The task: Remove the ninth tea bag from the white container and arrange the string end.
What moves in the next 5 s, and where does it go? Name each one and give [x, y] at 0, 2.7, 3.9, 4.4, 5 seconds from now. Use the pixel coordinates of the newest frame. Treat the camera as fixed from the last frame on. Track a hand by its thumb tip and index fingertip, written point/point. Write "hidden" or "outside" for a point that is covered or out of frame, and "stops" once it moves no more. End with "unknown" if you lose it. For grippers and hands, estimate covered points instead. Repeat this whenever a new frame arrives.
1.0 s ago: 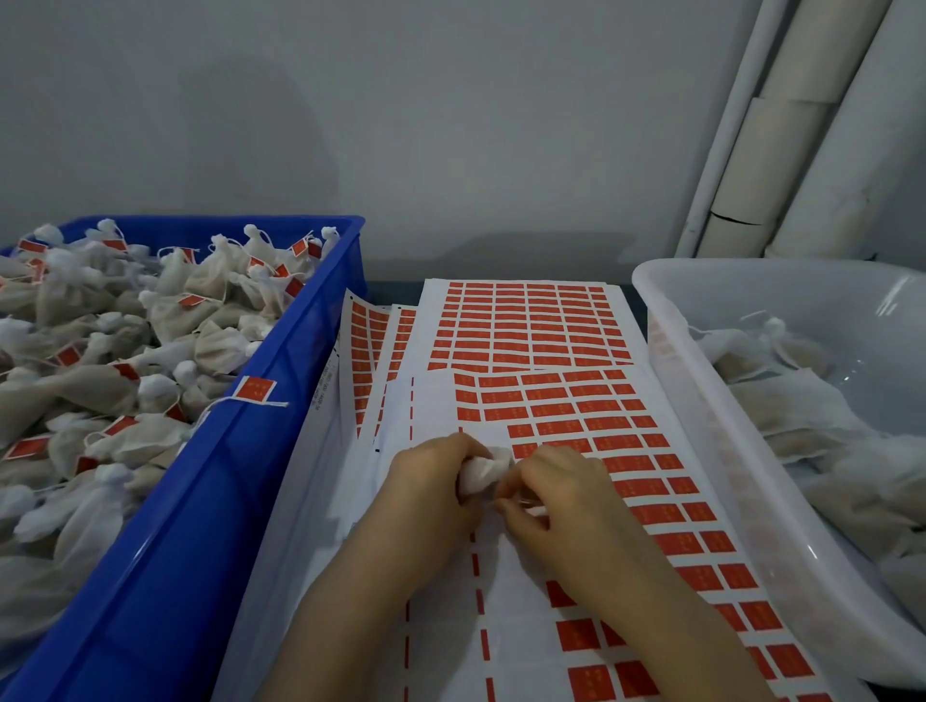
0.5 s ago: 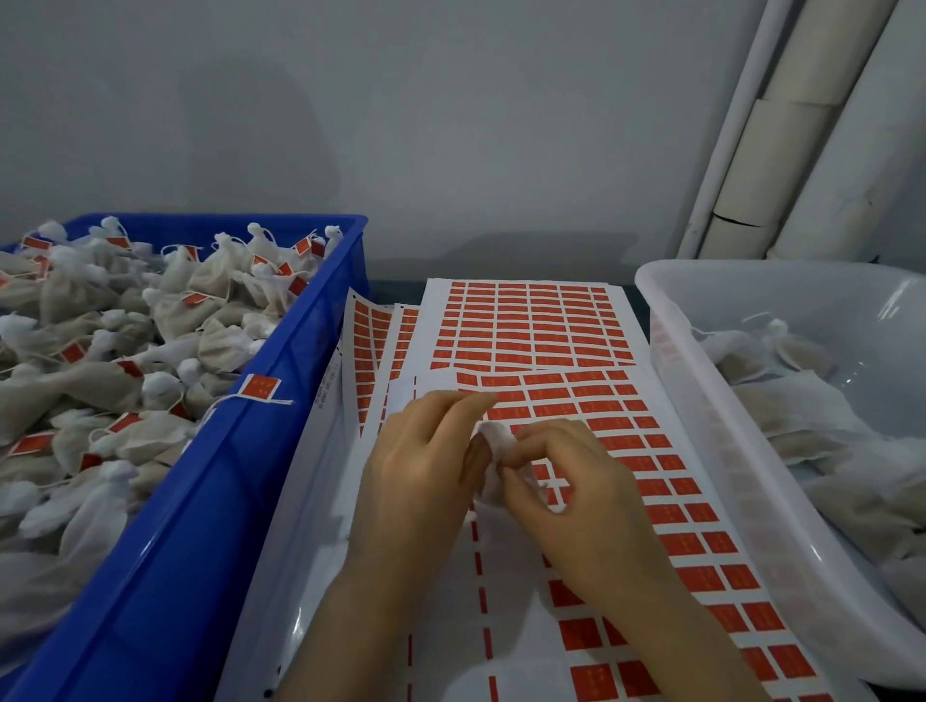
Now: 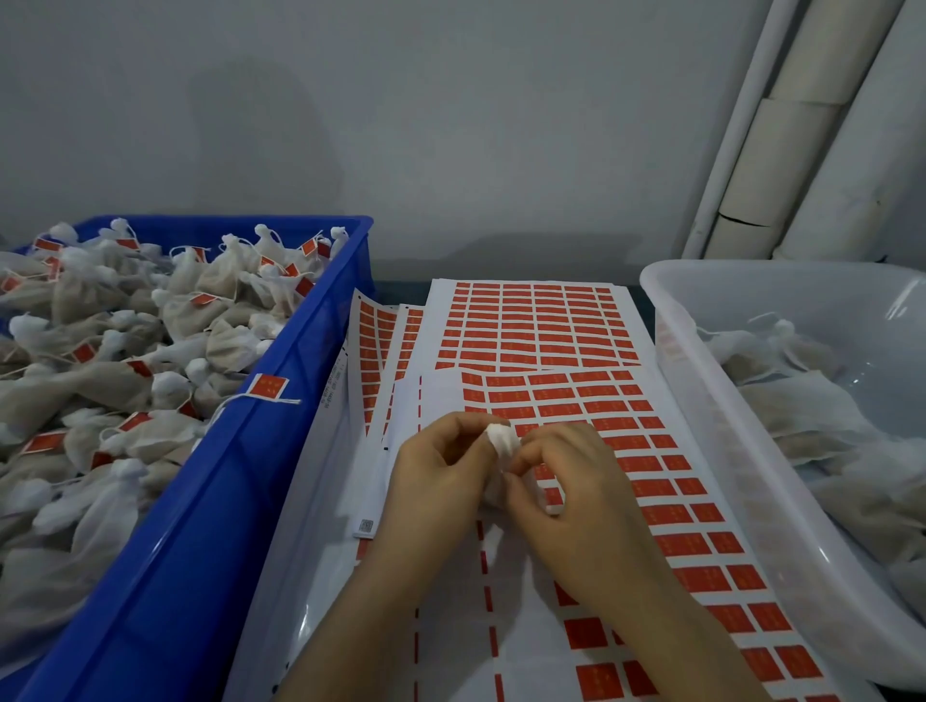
white drawstring tea bag: [499, 463] [534, 509] [518, 523] [541, 533] [540, 510]
left hand: [500, 425]/[510, 421] [521, 447]/[543, 461] [517, 425]/[533, 423] [565, 443]/[564, 427] [579, 499]/[581, 452]
right hand: [493, 475]/[502, 465] [572, 458]/[529, 449] [535, 439]/[528, 431] [584, 416]/[560, 421] [622, 417]/[621, 416]

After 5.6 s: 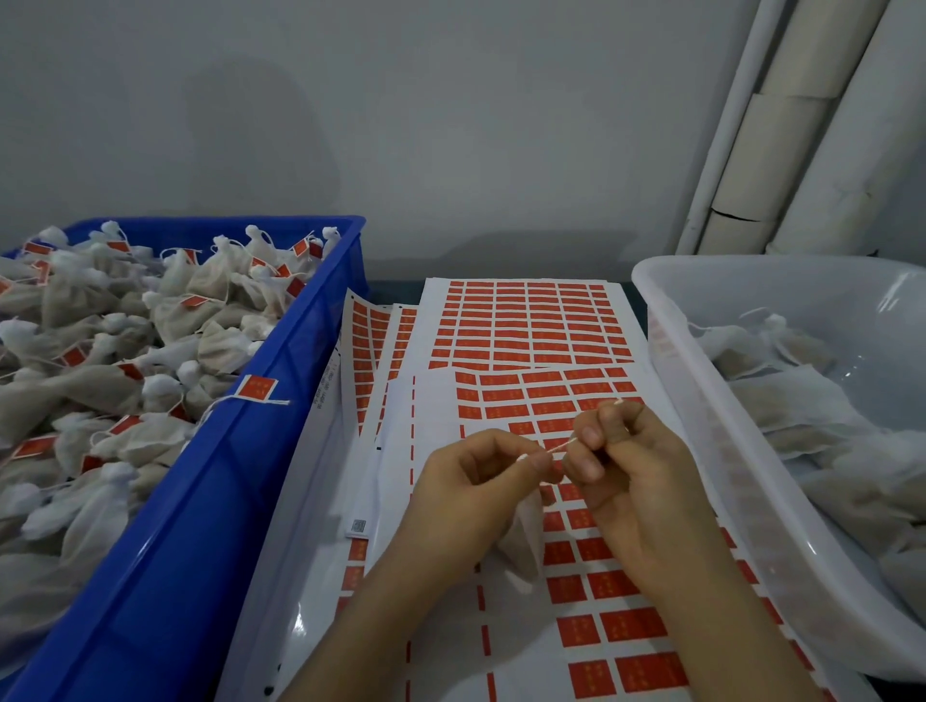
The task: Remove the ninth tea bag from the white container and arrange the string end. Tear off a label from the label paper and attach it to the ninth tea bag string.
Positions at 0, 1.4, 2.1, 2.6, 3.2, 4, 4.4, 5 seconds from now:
white drawstring tea bag: [522, 533] [501, 540] [444, 543] [445, 540] [427, 533] [400, 537] [404, 537] [409, 539]
red label sheet: [574, 536] [574, 536] [582, 553] [574, 523] [580, 513] [570, 496] [570, 500] [565, 502]
left hand: [550, 441]/[557, 455] [496, 442]/[509, 455] [440, 439]/[389, 413] [450, 452]/[385, 410] [448, 437]/[390, 410] [470, 427]/[456, 409] [468, 424]/[455, 401] [475, 418]/[459, 410]
right hand: [596, 404]/[580, 413] [506, 482]/[521, 416] [504, 492]/[533, 430] [455, 472]/[521, 387] [484, 460]/[529, 383] [480, 432]/[492, 391] [476, 435]/[490, 410] [485, 427]/[487, 418]

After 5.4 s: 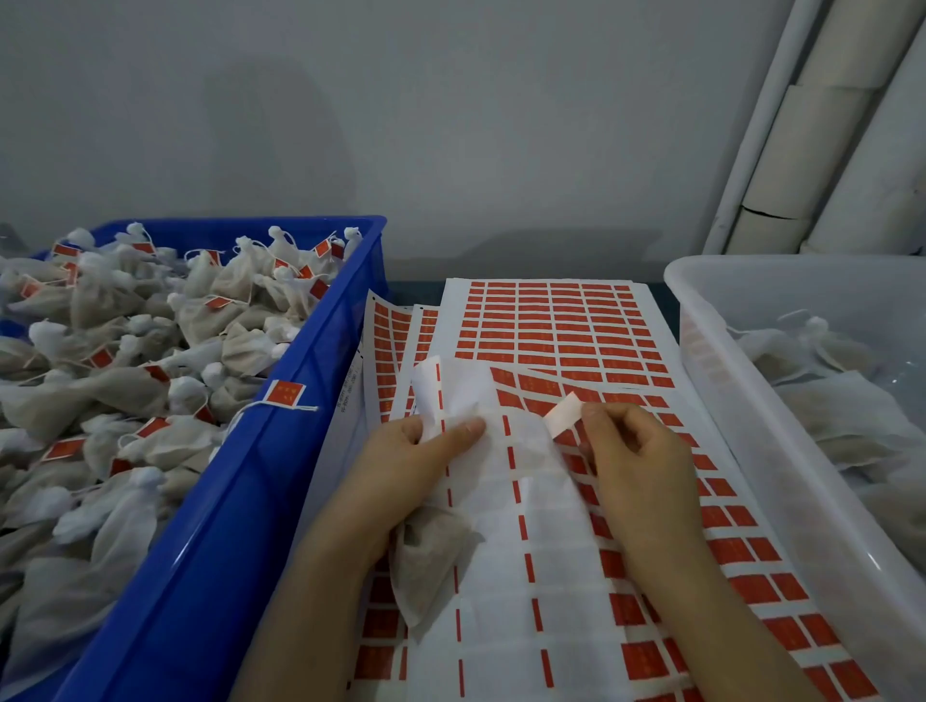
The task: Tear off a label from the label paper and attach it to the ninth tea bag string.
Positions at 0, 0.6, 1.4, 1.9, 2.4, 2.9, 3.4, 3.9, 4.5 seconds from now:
white drawstring tea bag: [427, 557] [439, 562] [467, 548] [474, 555] [477, 558] [480, 558] [486, 561] [487, 579] hidden
small red label: [563, 415] [536, 436] [592, 405] [534, 448] [534, 449] [536, 450] [533, 440] [532, 441] [546, 438]
left hand: [480, 421]/[465, 417] [455, 402]/[448, 373] [501, 410]/[515, 406] [515, 419]/[536, 403] [521, 425]/[541, 414] [520, 426]/[542, 409] [538, 438]/[536, 390] [565, 442]/[532, 367] [551, 442]/[539, 439]
right hand: [583, 399]/[578, 408] [547, 431]/[535, 436] [604, 404]/[591, 394] [542, 449]/[547, 381] [531, 450]/[536, 382] [536, 449]/[543, 385] [553, 441]/[540, 423] [549, 434]/[549, 433] [565, 420]/[564, 437]

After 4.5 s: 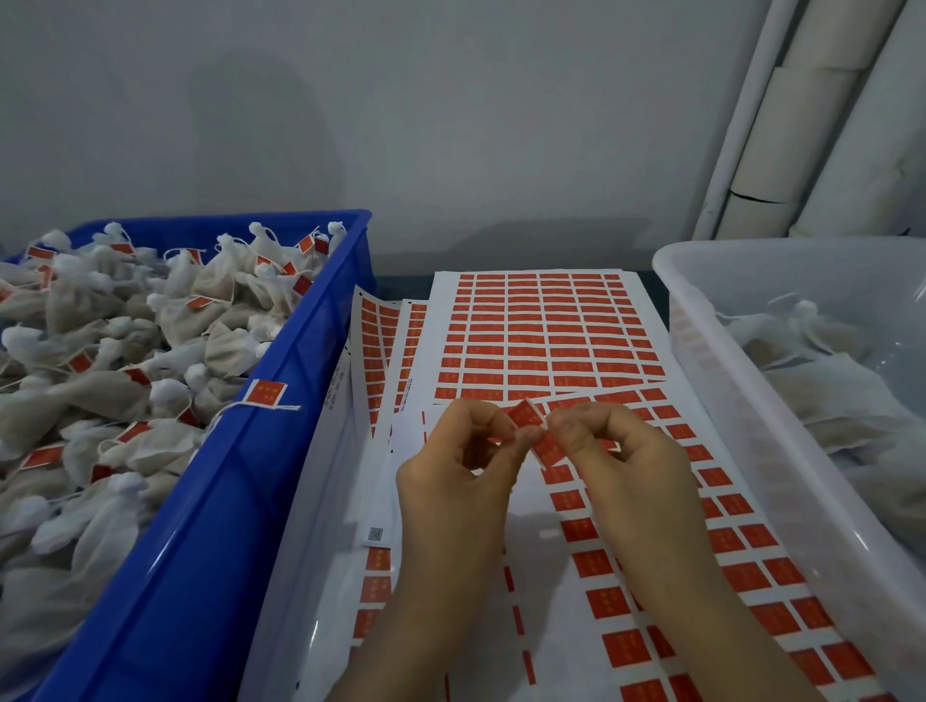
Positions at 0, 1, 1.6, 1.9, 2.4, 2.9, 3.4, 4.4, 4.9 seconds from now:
small red label: [534, 430] [543, 428] [547, 434] [534, 423] [530, 416] [536, 423] [534, 425] [509, 444] [545, 424]
left hand: [539, 434]/[527, 431] [563, 446]/[551, 401] [551, 445]/[556, 418] [532, 424]/[551, 417] [523, 420]/[549, 421] [527, 421]/[551, 428] [529, 422]/[562, 439] [501, 433]/[518, 442] [525, 417]/[538, 426]
right hand: [553, 411]/[553, 428] [567, 412]/[561, 425] [559, 421]/[555, 440] [573, 403]/[563, 384] [550, 428]/[544, 417] [542, 426]/[551, 428] [554, 423]/[547, 419] [514, 449]/[523, 458] [560, 424]/[553, 422]

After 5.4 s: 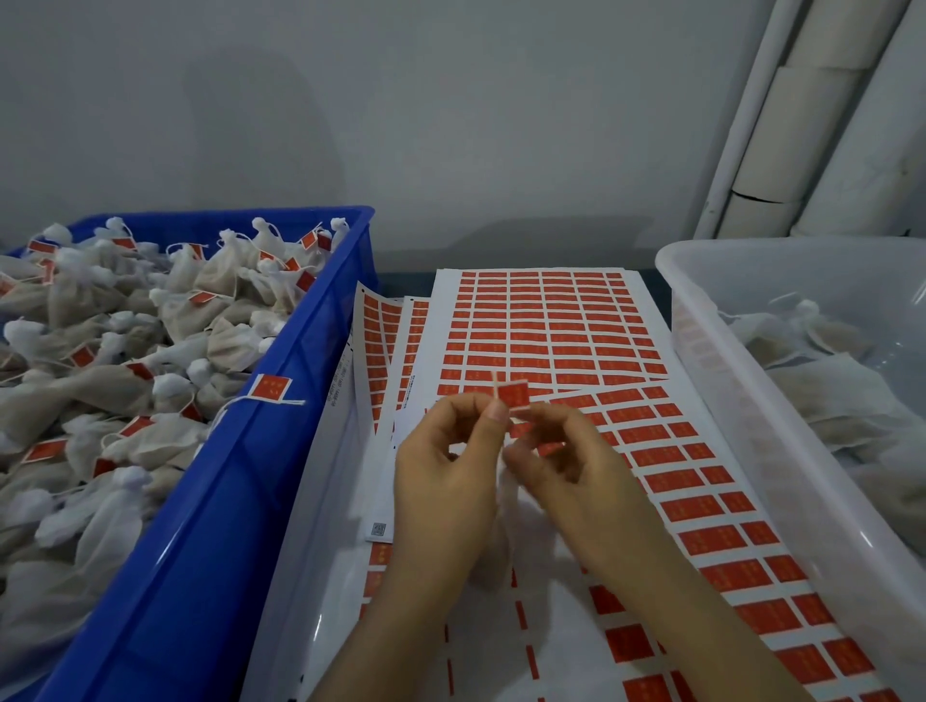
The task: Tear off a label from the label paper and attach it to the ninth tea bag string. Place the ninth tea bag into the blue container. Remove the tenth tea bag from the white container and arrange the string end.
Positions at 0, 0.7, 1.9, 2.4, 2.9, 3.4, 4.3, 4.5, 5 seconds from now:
white drawstring tea bag: [496, 547] [558, 444] hidden hidden hidden hidden hidden hidden hidden
white drawstring tea bag: hidden hidden hidden outside outside outside outside outside [550, 465]
left hand: [494, 393]/[507, 405] [536, 419]/[544, 422] unknown
right hand: [505, 451]/[513, 421] [576, 401]/[567, 400] [551, 440]/[528, 441] [551, 442]/[529, 445] [520, 509]/[487, 467] [659, 608]/[611, 596] outside outside [560, 372]/[536, 373]

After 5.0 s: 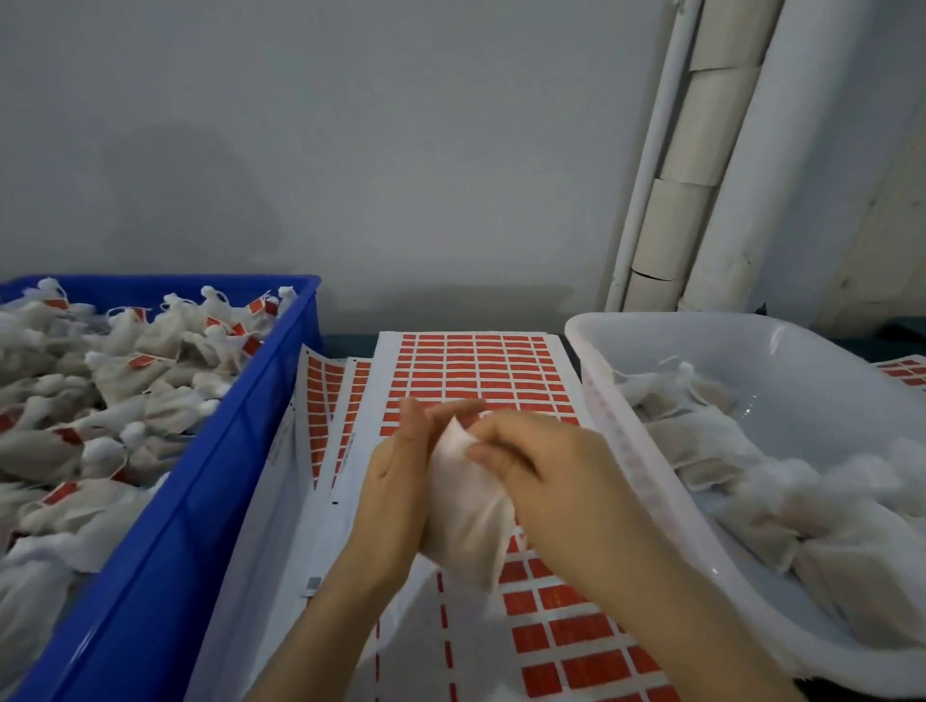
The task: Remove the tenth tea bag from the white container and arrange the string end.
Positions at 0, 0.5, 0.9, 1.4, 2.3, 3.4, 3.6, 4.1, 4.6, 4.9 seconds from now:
white drawstring tea bag: [467, 507] [464, 504] [458, 504] [450, 500] [448, 524] [442, 484] [435, 477] [421, 502] [438, 500] [437, 499]
left hand: [429, 395]/[475, 391] [467, 459]/[473, 466] [477, 463]/[470, 459] [486, 476]/[479, 474] [470, 468]/[462, 453] [447, 457]/[458, 509] [435, 456]/[458, 484] [432, 512]/[433, 511] [415, 467]/[412, 476] [432, 478]/[444, 493]
right hand: [470, 427]/[454, 428] [483, 461]/[488, 463] [491, 453]/[495, 463] [527, 441]/[508, 458] [464, 478]/[467, 478] [448, 490]/[451, 500] [454, 490]/[457, 500] [426, 534]/[428, 532] [444, 509]/[450, 513] [448, 513]/[454, 516]

